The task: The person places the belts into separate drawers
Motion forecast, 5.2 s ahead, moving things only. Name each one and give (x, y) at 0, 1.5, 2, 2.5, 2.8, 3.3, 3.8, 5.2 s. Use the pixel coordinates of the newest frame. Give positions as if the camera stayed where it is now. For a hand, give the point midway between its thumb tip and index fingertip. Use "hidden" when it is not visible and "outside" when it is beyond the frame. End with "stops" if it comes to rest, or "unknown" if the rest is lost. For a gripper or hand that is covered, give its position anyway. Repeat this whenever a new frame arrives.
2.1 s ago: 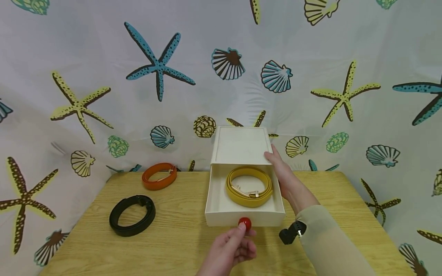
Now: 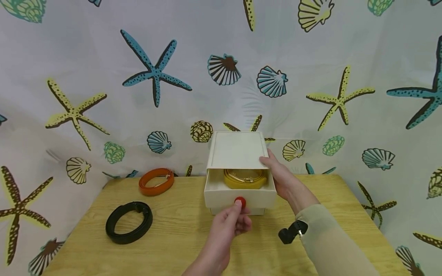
white drawer with red knob: (240, 195) (239, 180) (239, 177) (235, 175) (236, 175) (239, 177) stops
white drawer with red knob: (247, 212) (247, 212) (247, 212) (247, 212) (247, 212) (247, 212) (247, 212) (236, 196)
left hand: (232, 199) (231, 181) (230, 178) (227, 176) (227, 177) (231, 179) (229, 187) (226, 192)

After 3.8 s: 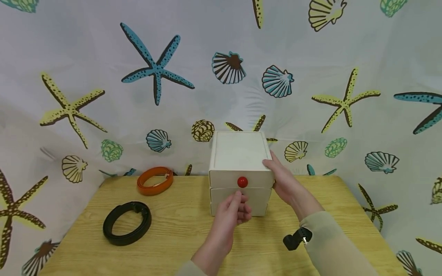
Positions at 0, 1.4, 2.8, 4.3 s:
left hand: (231, 189) (228, 194) (231, 192) (232, 202)

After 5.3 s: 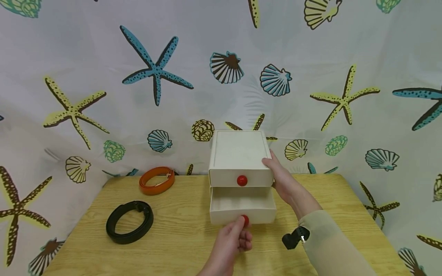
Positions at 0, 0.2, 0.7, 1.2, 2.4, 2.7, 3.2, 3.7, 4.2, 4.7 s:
white drawer with red knob: (242, 209) (243, 211) (243, 214) (244, 217) stops
left hand: (234, 212) (234, 214) (235, 219) (236, 225) (236, 233) (236, 234) (233, 234) (225, 234) (216, 233) (202, 231)

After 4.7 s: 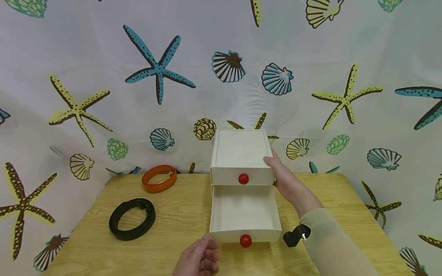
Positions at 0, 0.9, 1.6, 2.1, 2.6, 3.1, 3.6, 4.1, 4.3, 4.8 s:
left hand: (204, 229) (179, 208) (169, 205) (158, 205) (149, 206) (145, 208) (145, 210) (147, 213) (146, 214) (144, 216)

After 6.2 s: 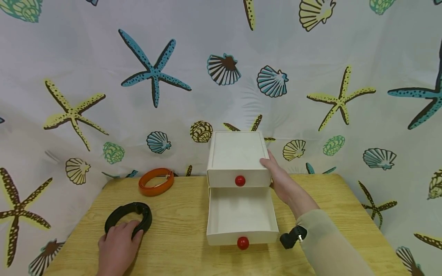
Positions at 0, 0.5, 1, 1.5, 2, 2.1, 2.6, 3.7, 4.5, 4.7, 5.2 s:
coiled black belt: (128, 222) (131, 220) (138, 214) (147, 208) (156, 202) (158, 201) (167, 198) (192, 203) (217, 209) (224, 211) (233, 212)
left hand: (140, 217) (142, 216) (148, 212) (155, 208) (162, 203) (164, 203) (172, 203) (192, 210) (215, 218) (220, 218) (226, 217)

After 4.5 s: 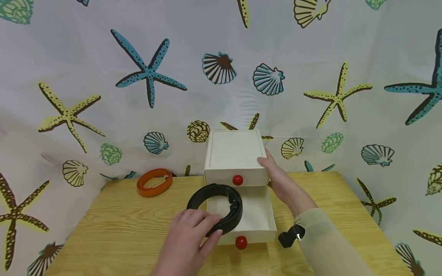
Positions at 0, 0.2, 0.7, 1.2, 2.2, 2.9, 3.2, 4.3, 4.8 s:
coiled black belt: (214, 209) (221, 211) (230, 212) (233, 211) (240, 205) stops
left hand: (212, 218) (217, 218) (224, 217) (227, 214) (233, 206) (234, 207) (234, 210) stops

